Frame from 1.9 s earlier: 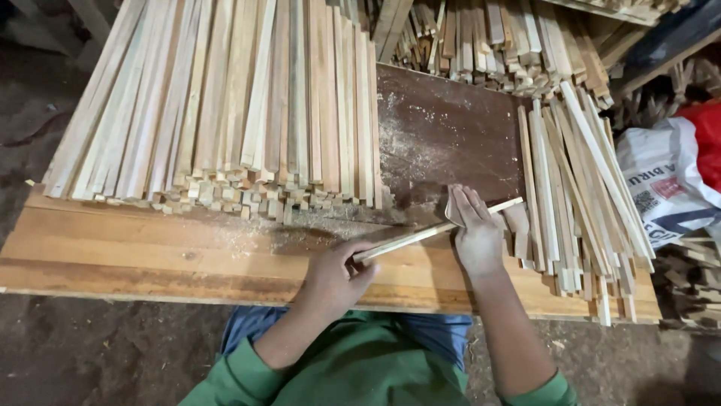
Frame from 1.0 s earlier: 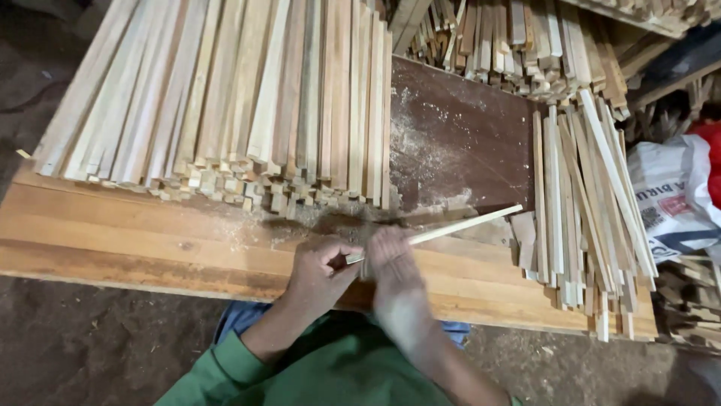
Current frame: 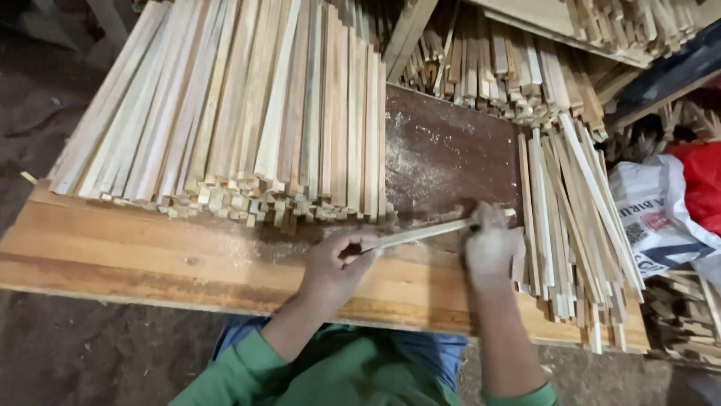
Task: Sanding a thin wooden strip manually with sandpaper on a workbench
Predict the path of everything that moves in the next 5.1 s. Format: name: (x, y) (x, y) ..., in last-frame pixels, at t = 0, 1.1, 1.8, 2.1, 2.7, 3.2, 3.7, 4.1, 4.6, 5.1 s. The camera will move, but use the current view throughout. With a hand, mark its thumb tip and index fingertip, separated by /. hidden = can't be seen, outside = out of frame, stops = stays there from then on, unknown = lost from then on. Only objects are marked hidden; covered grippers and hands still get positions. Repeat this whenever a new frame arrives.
pale thin wooden strip: (434, 230) (434, 227) (440, 230) (442, 229) (437, 224) (450, 237) (435, 234) (438, 240) (443, 233) (411, 138)
folded piece of sandpaper: (478, 217) (481, 208) (494, 205) (382, 250) (421, 220) (490, 201) (496, 205) (436, 222) (424, 224) (463, 232)
left hand: (372, 253)/(370, 239) (371, 251)/(362, 241) (371, 252)/(366, 239) (366, 257)/(354, 247) (366, 255)/(349, 252) (394, 272)/(389, 270) (376, 263)/(364, 247) (361, 266)/(358, 259) (373, 266)/(365, 260) (399, 215)/(395, 227)
right hand: (473, 235)/(474, 210) (479, 223)/(472, 195) (493, 220)/(491, 196) (397, 262)/(381, 233) (434, 241)/(426, 212) (499, 214)/(496, 192) (499, 220)/(494, 198) (454, 246)/(447, 222) (430, 266)/(420, 227) (421, 135)/(423, 107)

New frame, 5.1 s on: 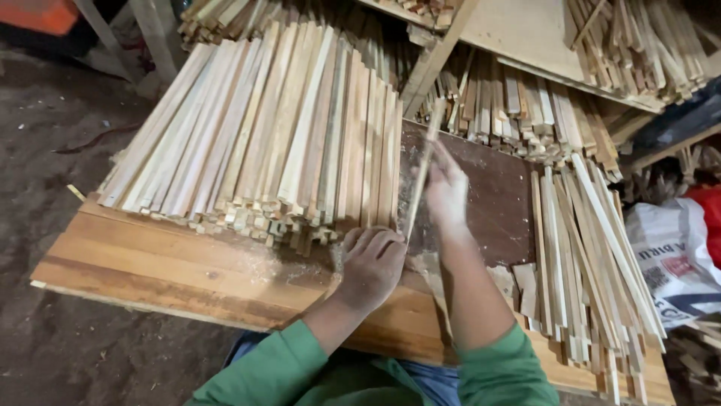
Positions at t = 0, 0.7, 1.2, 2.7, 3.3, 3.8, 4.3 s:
pale thin wooden strip: (422, 171) (390, 164) stops
tan thin wooden strip: (541, 250) (538, 248) (539, 248) (441, 264) (443, 266) (441, 261) (442, 260)
folded piece of sandpaper: (471, 265) (522, 278) (528, 227) (437, 253) (471, 253) (424, 259) (404, 266)
left hand: (407, 243)/(403, 254) (437, 269)/(431, 264) (452, 298)/(451, 295) (380, 289)/(361, 278) stops
right hand: (432, 169)/(435, 144) (535, 258)/(537, 251) (536, 241)/(538, 241) (452, 269)/(440, 247) (471, 272)/(459, 244) (430, 279)/(424, 256) (418, 281)/(406, 255)

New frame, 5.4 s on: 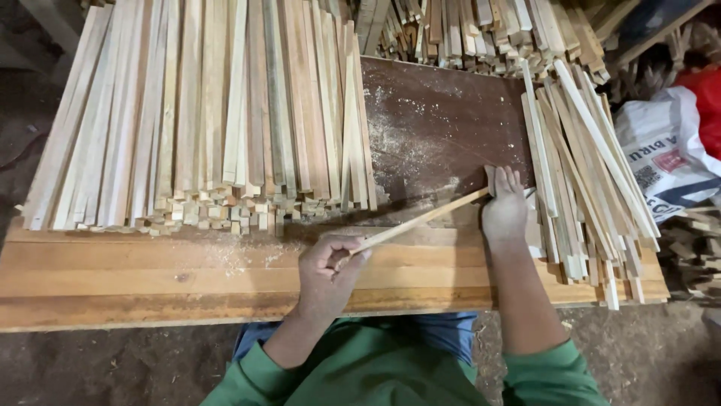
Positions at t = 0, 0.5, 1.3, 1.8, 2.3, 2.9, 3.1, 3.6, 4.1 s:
tan thin wooden strip: (426, 218) (429, 215) (438, 207) (436, 212) (434, 208) (441, 212) (440, 209) (353, 118) (355, 119)
folded piece of sandpaper: (491, 180) (487, 178) (500, 166) (481, 177) (471, 176) (381, 233) (485, 174) hidden hidden
left hand: (372, 253)/(358, 246) (375, 255)/(358, 248) (369, 245)/(354, 243) (370, 256)/(354, 257) (369, 252)/(353, 249) (370, 259)/(360, 255) (380, 257)/(374, 249) (358, 196)/(360, 202) (353, 193)/(356, 194)
right hand: (496, 197)/(497, 168) (496, 190)/(493, 164) (501, 176)/(498, 156) (493, 204)/(474, 169) (461, 214)/(460, 165) (407, 252)/(384, 227) (491, 191)/(487, 166) (391, 135)/(380, 98) (447, 141)/(453, 116)

